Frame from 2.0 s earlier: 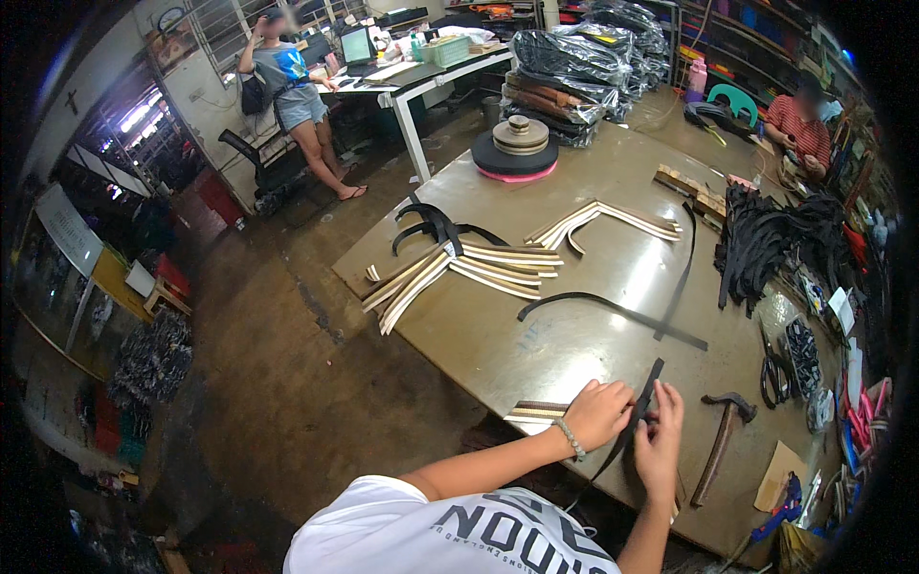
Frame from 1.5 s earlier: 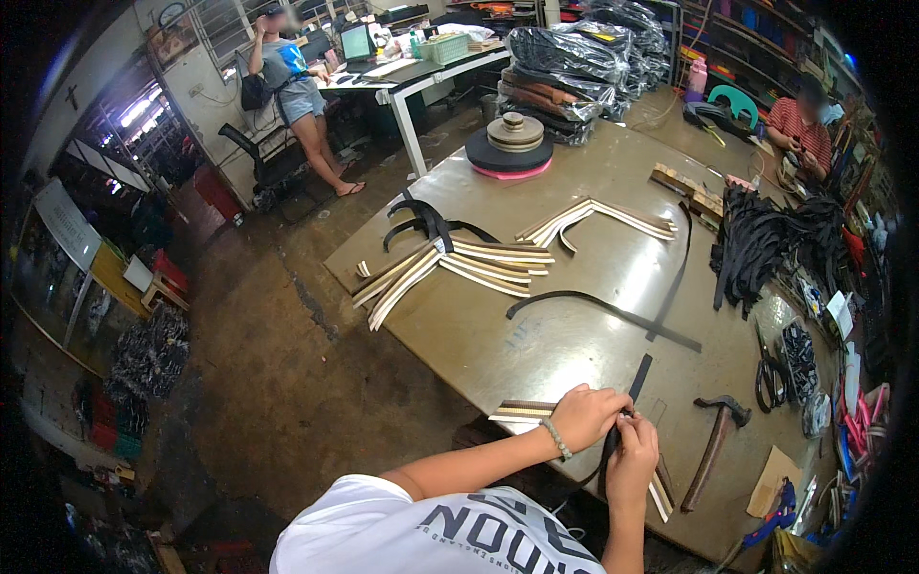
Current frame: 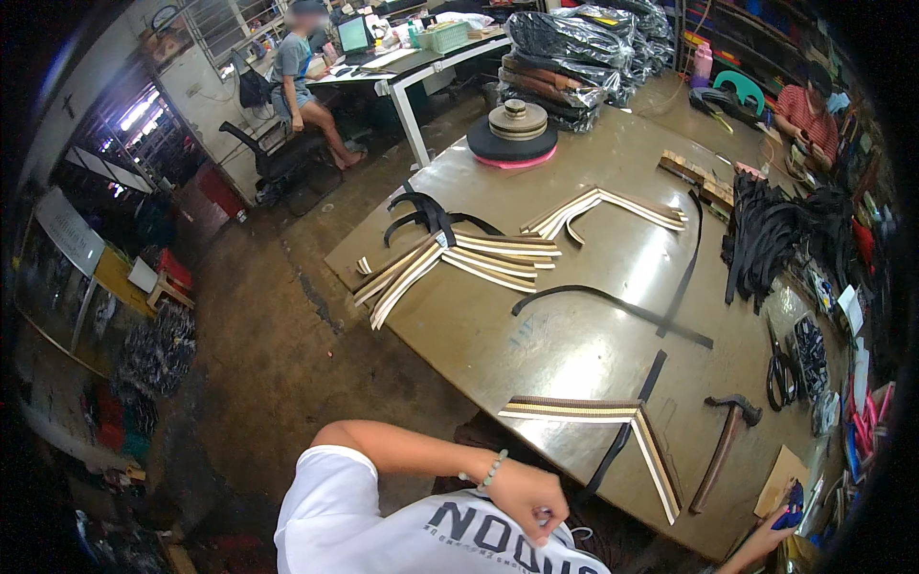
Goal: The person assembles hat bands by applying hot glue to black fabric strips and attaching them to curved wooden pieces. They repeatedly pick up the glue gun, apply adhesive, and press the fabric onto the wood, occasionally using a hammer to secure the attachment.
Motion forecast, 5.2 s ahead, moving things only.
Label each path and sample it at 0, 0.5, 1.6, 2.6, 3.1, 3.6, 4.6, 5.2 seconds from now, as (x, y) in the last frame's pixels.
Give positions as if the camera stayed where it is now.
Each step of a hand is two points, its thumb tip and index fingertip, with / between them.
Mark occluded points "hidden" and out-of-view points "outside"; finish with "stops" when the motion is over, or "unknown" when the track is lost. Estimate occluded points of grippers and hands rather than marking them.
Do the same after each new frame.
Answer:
blue hot glue gun: (791, 508) (792, 510) (695, 410) (778, 459) (792, 517) stops
left hand: (541, 538)/(541, 528) (563, 541)/(572, 529) (610, 412)/(613, 404) (615, 408)/(622, 389) (603, 373)/(650, 353) (620, 442)/(629, 411) (619, 429)/(625, 436) (621, 455)/(621, 449)
right hand: (787, 506)/(794, 514) (791, 507)/(804, 516) (686, 423)/(707, 399) (767, 483)/(776, 476) (665, 481)/(677, 461) (646, 441)/(639, 421) (635, 470)/(647, 456) (631, 463)/(630, 450)

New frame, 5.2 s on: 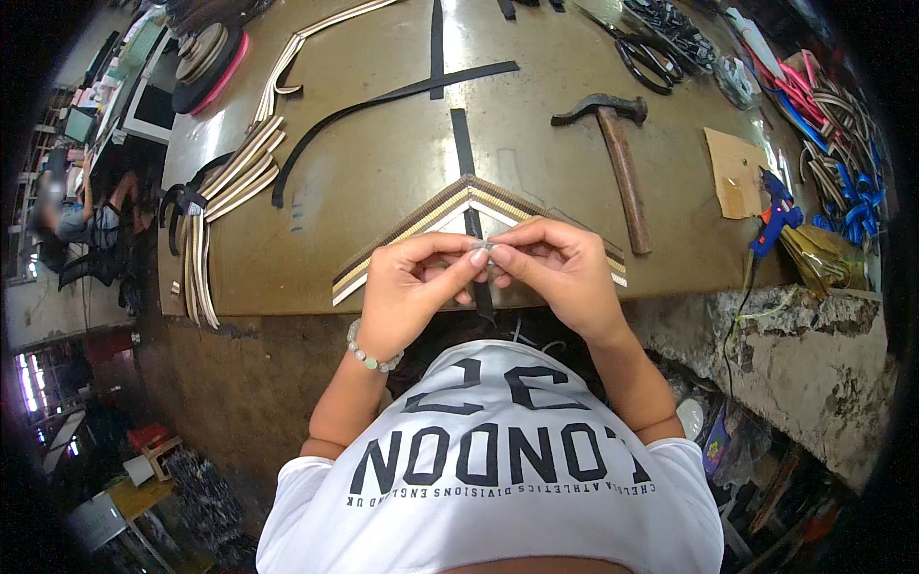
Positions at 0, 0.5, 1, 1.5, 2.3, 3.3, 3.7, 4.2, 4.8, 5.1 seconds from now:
wooden-handled hammer: (620, 161) (620, 161) (620, 161) (620, 161) (620, 161) (511, 248) (682, 172) (674, 175) (671, 176) (674, 186)
V-shaped striped band: (468, 191) (472, 189) (469, 193) (468, 192) (480, 201) (445, 219) (463, 219) (515, 239) (196, 209) (196, 210)
black fabric strip: (472, 220) (472, 220) (472, 220) (475, 222) (476, 172) (466, 144) (469, 142) (547, 150) (174, 197) (176, 199)
small grey size label: (482, 247) (477, 198) (480, 207) (473, 199) (495, 201) (474, 214) (465, 218) (527, 247) (190, 201) hidden
left hand: (478, 256)/(479, 246) (471, 202)/(454, 206) (468, 198)/(444, 186) (460, 223)/(451, 209) (469, 213)/(461, 194) (404, 211)/(404, 174) (458, 220)/(445, 207) (484, 238)/(475, 221) (192, 211)/(182, 214) (327, 173)/(313, 169)
right hand: (498, 257)/(489, 241) (484, 198)/(504, 205) (483, 206)/(502, 212) (482, 201)/(502, 207) (478, 135)/(466, 130) (496, 256)/(527, 245) (672, 173)/(687, 183) (668, 182)/(691, 189) (667, 185)/(690, 194) (672, 188)/(690, 164)

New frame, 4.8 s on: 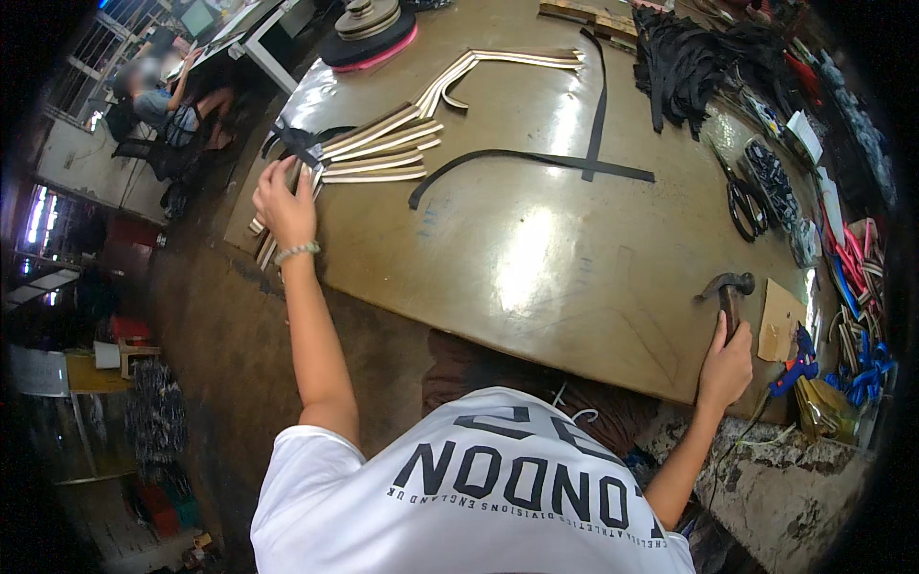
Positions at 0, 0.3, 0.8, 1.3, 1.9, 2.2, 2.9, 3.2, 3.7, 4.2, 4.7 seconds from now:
blue hot glue gun: (801, 360) (801, 360) (801, 360) (801, 360) (801, 360) (801, 360) (801, 360) (801, 360) (804, 354) (660, 282) (664, 248)
black fabric strip: (527, 155) (544, 151) (620, 274) (598, 249) (608, 234) stops
left hand: (313, 162)/(300, 159) (463, 196)/(451, 185) (576, 350)/(563, 345) (571, 346)/(579, 318) (580, 351)/(593, 306) (578, 342)/(585, 292) (628, 432)/(636, 425) (590, 355)/(577, 349) (556, 373)/(569, 356) stops
right hand: (724, 317)/(738, 329) (729, 321)/(748, 306) (635, 221)/(624, 226) (619, 139)/(634, 132) (786, 404)/(789, 400) (781, 397)/(802, 369) (665, 491)/(652, 383) (784, 455)/(785, 455) (795, 347)/(810, 356) (657, 299)/(679, 273) (657, 267)/(673, 246)

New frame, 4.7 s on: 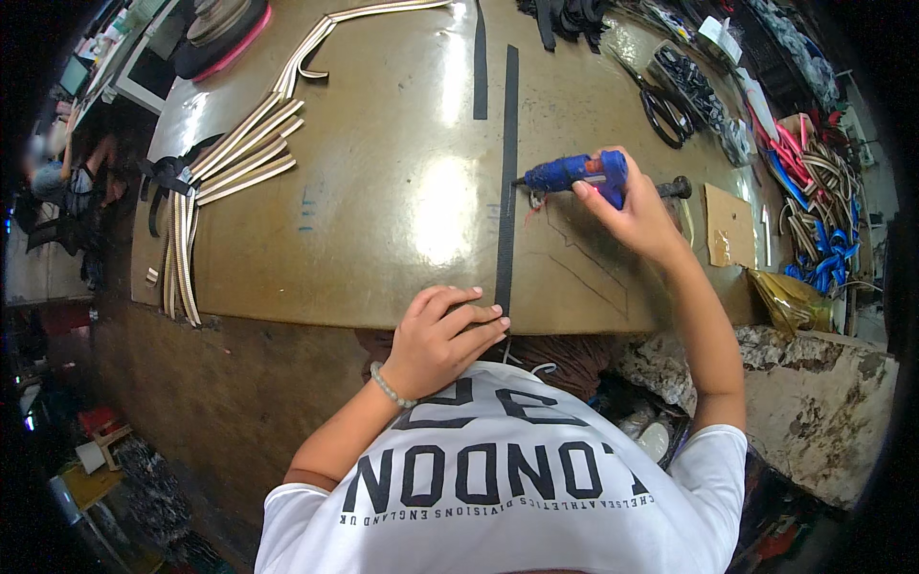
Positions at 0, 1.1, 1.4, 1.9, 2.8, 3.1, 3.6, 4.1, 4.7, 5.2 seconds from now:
blue hot glue gun: (582, 174) (759, 254) (759, 254) (759, 254) (759, 254) (765, 240) (591, 173) (585, 213) (751, 263) (751, 263)
V-shaped striped band: (329, 20) outside (352, 18) (507, 196) stops
left hand: (494, 337)/(501, 323) outside outside (490, 200)/(477, 184) (482, 219)/(505, 200) (482, 213)/(492, 195) (486, 214)/(491, 203) (487, 212)/(490, 200) (482, 216)/(488, 201) (479, 219)/(489, 203)
right hand: (578, 196)/(592, 168) (770, 296)/(768, 282) (743, 205)/(765, 162) (529, 203)/(532, 186) (689, 229)/(710, 228) (753, 225)/(763, 239) (577, 184)/(595, 173) (568, 227)/(590, 206) (773, 256)/(787, 270) (712, 131)/(703, 115)

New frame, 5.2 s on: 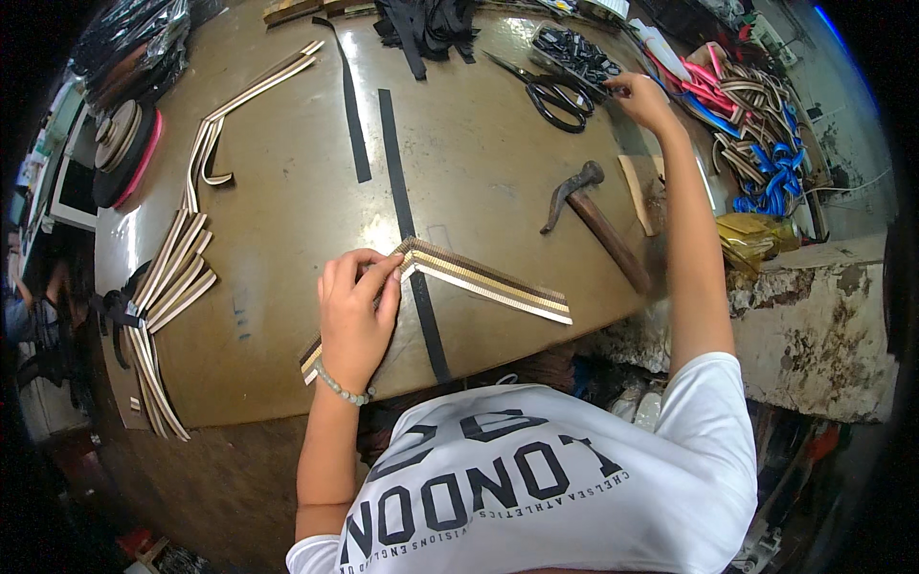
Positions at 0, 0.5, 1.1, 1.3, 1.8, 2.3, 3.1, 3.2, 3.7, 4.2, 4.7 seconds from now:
black fabric strip: (406, 227) (406, 227) (406, 227) (406, 227) (406, 227) (406, 227) (416, 261) (413, 254) (402, 219) (401, 203) (401, 203)
V-shaped striped band: (411, 254) (409, 253) (410, 253) (410, 253) (412, 257) (424, 281) (423, 277) (425, 279) (424, 284) (424, 299) (420, 296)
small dark label: hidden hidden hidden hidden (628, 82) (433, 291) (435, 279) (436, 282) (433, 292) stops
left hand: (393, 279)/(397, 260) (392, 273)/(395, 256) (393, 273)/(394, 257) (394, 273)/(394, 257) (397, 278)/(396, 263) (408, 319)/(409, 302) (421, 303)/(411, 294) (422, 297)/(408, 288) (425, 291)/(404, 274) (423, 301)/(416, 274) (421, 304)/(417, 275)
right hand: (616, 97)/(603, 83) (611, 78)/(612, 75) (614, 78)/(619, 74) (614, 89)/(611, 80) (606, 89)/(607, 77) (443, 289)/(439, 268) (439, 284)/(433, 263) (438, 286)/(433, 262) (407, 247)/(419, 230) (458, 292)/(431, 283) (468, 307)/(441, 294)

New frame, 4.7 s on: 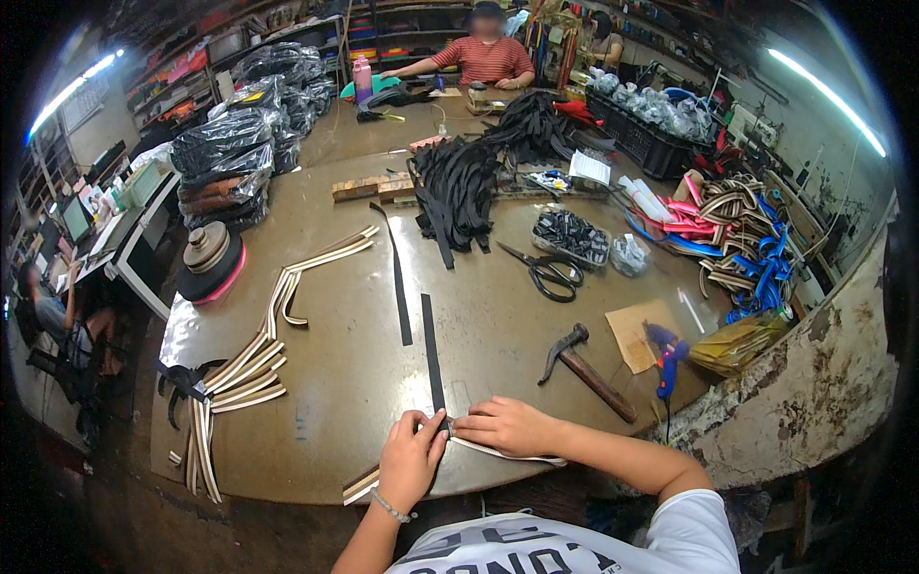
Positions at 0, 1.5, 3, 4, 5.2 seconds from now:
wooden-handled hammer: (587, 373) (574, 373) (567, 371) (536, 381) (536, 381)
large black webbing roll: (210, 268) (210, 268) (164, 318) (393, 116) hidden
left hand: (444, 437)/(443, 415) (363, 363)/(363, 348) (121, 363)/(127, 349) (287, 555)/(307, 548) (429, 449)/(432, 435)
right hand: (482, 442)/(461, 431) (572, 379)/(586, 368) (560, 376)/(571, 356) (321, 211)/(302, 209) (667, 337)/(689, 330)

